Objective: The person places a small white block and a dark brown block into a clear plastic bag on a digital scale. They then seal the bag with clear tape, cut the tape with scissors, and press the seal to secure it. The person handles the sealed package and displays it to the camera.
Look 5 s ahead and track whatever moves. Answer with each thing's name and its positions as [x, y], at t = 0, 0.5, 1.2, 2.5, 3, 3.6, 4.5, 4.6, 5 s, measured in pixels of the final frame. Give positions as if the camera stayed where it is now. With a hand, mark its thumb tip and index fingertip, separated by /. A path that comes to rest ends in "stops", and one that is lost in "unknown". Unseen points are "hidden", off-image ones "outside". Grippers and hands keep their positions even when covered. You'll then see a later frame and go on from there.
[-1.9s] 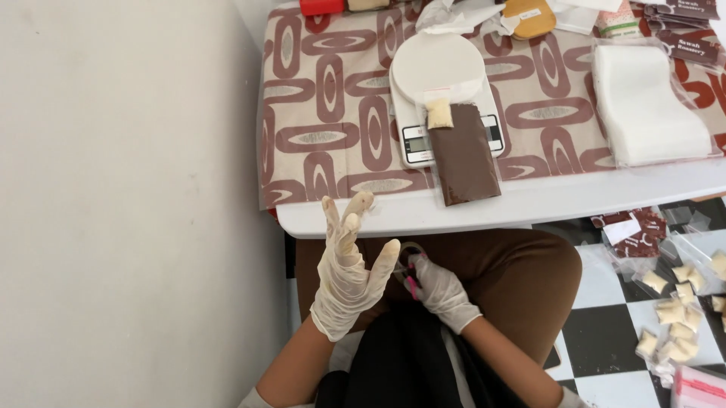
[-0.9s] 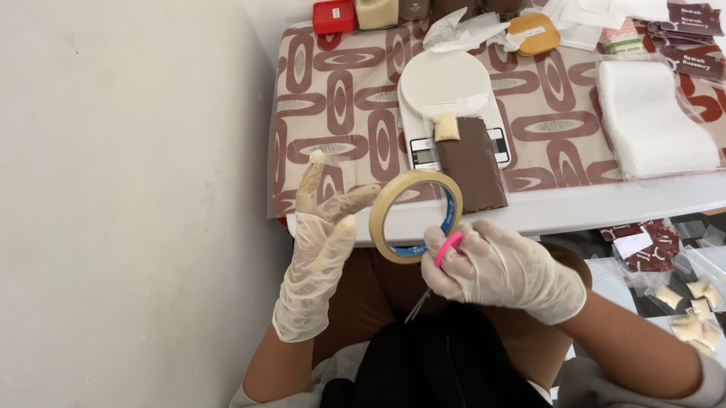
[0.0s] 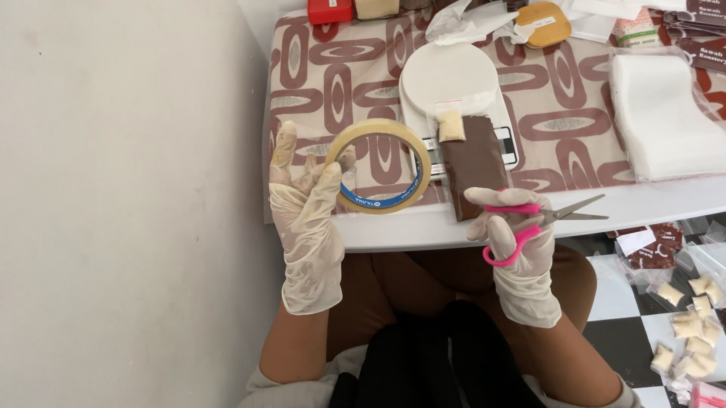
roll of clear tape with blue core: [378, 165] [383, 162] [384, 155] [411, 235] [444, 224] [478, 209] [496, 37] [498, 38] [500, 45]
pink-handled scissors: [538, 220] [509, 229] [457, 218] [500, 257] [520, 231] [550, 208] [589, 36] [595, 42] [596, 47]
left hand: [340, 171]/[291, 126] [343, 165]/[302, 122] [337, 169]/[322, 140] [392, 233]/[359, 254] [417, 226]/[405, 228] [492, 230]/[476, 206] [433, 55]/[409, 11] [421, 42]/[404, 5] [413, 39]/[398, 4]
right hand: [478, 225]/[504, 196] [448, 239]/[466, 205] [391, 223]/[420, 179] [455, 238]/[463, 221] [492, 223]/[495, 203] [521, 189]/[503, 159] [531, 44]/[525, 38] [541, 50]/[529, 46] [532, 69]/[537, 80]

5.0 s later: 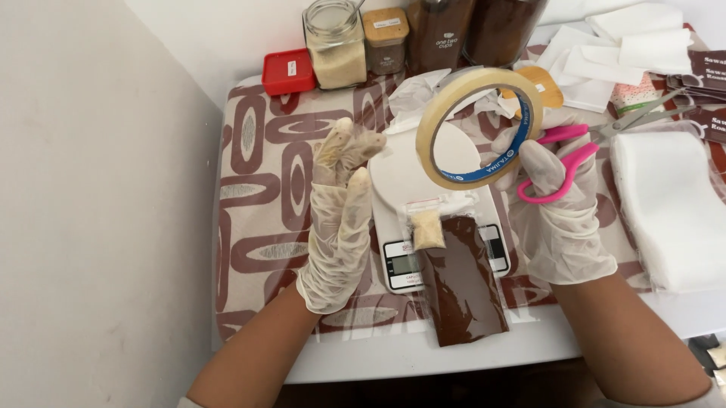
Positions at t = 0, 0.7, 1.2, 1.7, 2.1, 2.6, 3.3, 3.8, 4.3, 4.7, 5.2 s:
roll of clear tape with blue core: [479, 128] [465, 154] [517, 149] [491, 166] [478, 176] [471, 179] [425, 228] [407, 222] [407, 222] [411, 229] [397, 221]
pink-handled scissors: [590, 138] [575, 144] [647, 166] [633, 175] [624, 183] [615, 181] [488, 174] [524, 245] [504, 264] [501, 269] [585, 280]
left hand: [361, 174]/[344, 124] [383, 180]/[358, 148] [379, 182]/[353, 150] [372, 183]/[358, 141] [352, 175]/[308, 125] [328, 202]/[299, 133] [413, 190]/[339, 139] [439, 202]/[394, 123] [390, 172]/[393, 126] [443, 226]/[405, 130] [384, 170]/[343, 108]
right hand: [516, 156]/[523, 168] [520, 152]/[495, 162] [570, 165]/[542, 170] [544, 182]/[517, 181] [518, 196]/[519, 179] [517, 197]/[510, 188] [462, 201]/[431, 197] [466, 240]/[471, 203] [454, 257]/[453, 223] [449, 253]/[454, 226] [526, 249]/[508, 254]

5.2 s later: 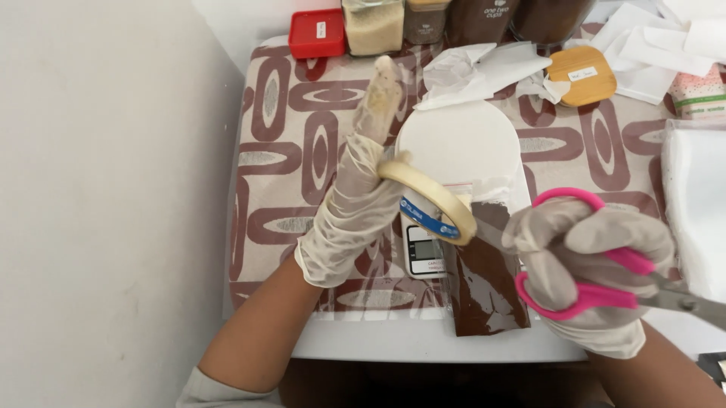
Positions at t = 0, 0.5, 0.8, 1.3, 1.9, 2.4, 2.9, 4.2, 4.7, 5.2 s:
roll of clear tape with blue core: [428, 204] [468, 273] [440, 181] [416, 198] [387, 235] [417, 267] [414, 278] [391, 227] [383, 216] [376, 254]
pink-handled scissors: [649, 288] hidden [652, 269] [473, 265] [449, 239] [483, 213] [450, 218] [466, 180] [438, 239] [449, 229]
left hand: [418, 147]/[382, 74] [410, 245]/[349, 58] [412, 255]/[304, 80] [390, 151]/[346, 79] [400, 168]/[324, 66] [439, 213]/[353, 165] [424, 198]/[333, 68] [391, 153]/[367, 91] [390, 155]/[256, 79] [393, 179]/[268, 64]
right hand: [576, 247]/[560, 251] [546, 239]/[586, 173] [471, 166]/[523, 132] [448, 161]/[501, 139] [389, 266]/[408, 233] [439, 221]/[440, 208] [493, 215]/[492, 203] [484, 194]/[472, 161] [397, 240]/[407, 220] [423, 253]/[436, 160]

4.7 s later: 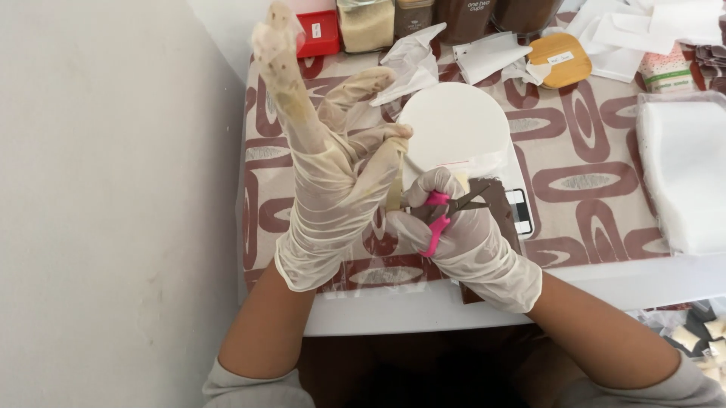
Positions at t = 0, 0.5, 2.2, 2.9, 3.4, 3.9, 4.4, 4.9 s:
roll of clear tape with blue core: [394, 195] [397, 221] [380, 170] [369, 166] [369, 169] [388, 172] [380, 181] [358, 193]
pink-handled scissors: [447, 211] [462, 196] [587, 194] [583, 162] [612, 166] stops
left hand: [399, 135]/[284, 64] [406, 153]/[295, 51] [393, 180]/[365, 142] [384, 177]/[361, 136] [382, 176]/[356, 137] [429, 166]/[411, 152] [391, 195]/[352, 166] [355, 210]/[330, 185]
right hand: [405, 222]/[414, 201] [431, 231]/[437, 144] [624, 167]/[594, 194] [611, 133]/[615, 146] unknown

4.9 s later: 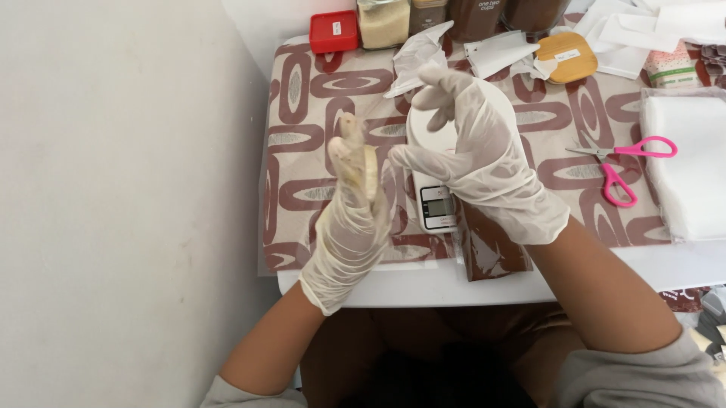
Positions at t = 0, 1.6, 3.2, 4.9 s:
roll of clear tape with blue core: [370, 172] [340, 182] stops
maroon Sawah Roastery label: hidden hidden [532, 213] [504, 237]
left hand: [366, 189]/[345, 159] [476, 212]/[467, 100] [482, 157]/[449, 72] [418, 200]/[464, 96]
right hand: [394, 157]/[422, 79] [545, 110]/[564, 52] [548, 197]/[542, 185] [513, 175]/[488, 170]

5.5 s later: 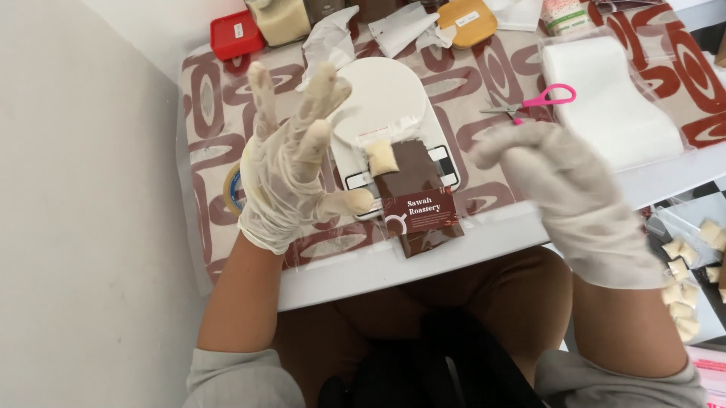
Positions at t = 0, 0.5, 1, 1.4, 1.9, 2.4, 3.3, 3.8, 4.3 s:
clear bag with brown contents and small white packet: [412, 190] [409, 193] [394, 200] [411, 134] [413, 135] [409, 133] [409, 141] [408, 147] [401, 156]
maroon Sawah Roastery label: [419, 211] [416, 206] [403, 216] [419, 176] [418, 163] [413, 174] [409, 179] [407, 185] [401, 188]
left hand: [370, 215]/[325, 127] [374, 200]/[339, 117] [361, 189]/[317, 96] [386, 163]/[396, 120] [363, 168]/[377, 182] [361, 158]/[412, 167] [353, 140]/[423, 169] [374, 148]/[407, 151] [416, 182]/[374, 132]
right hand: [510, 152]/[481, 151] [424, 211]/[459, 179] [412, 219]/[436, 189] [428, 181]/[486, 162] [430, 170]/[486, 148] [430, 172]/[483, 147] [456, 169]/[488, 185] [449, 174]/[481, 176] [436, 167]/[507, 102]

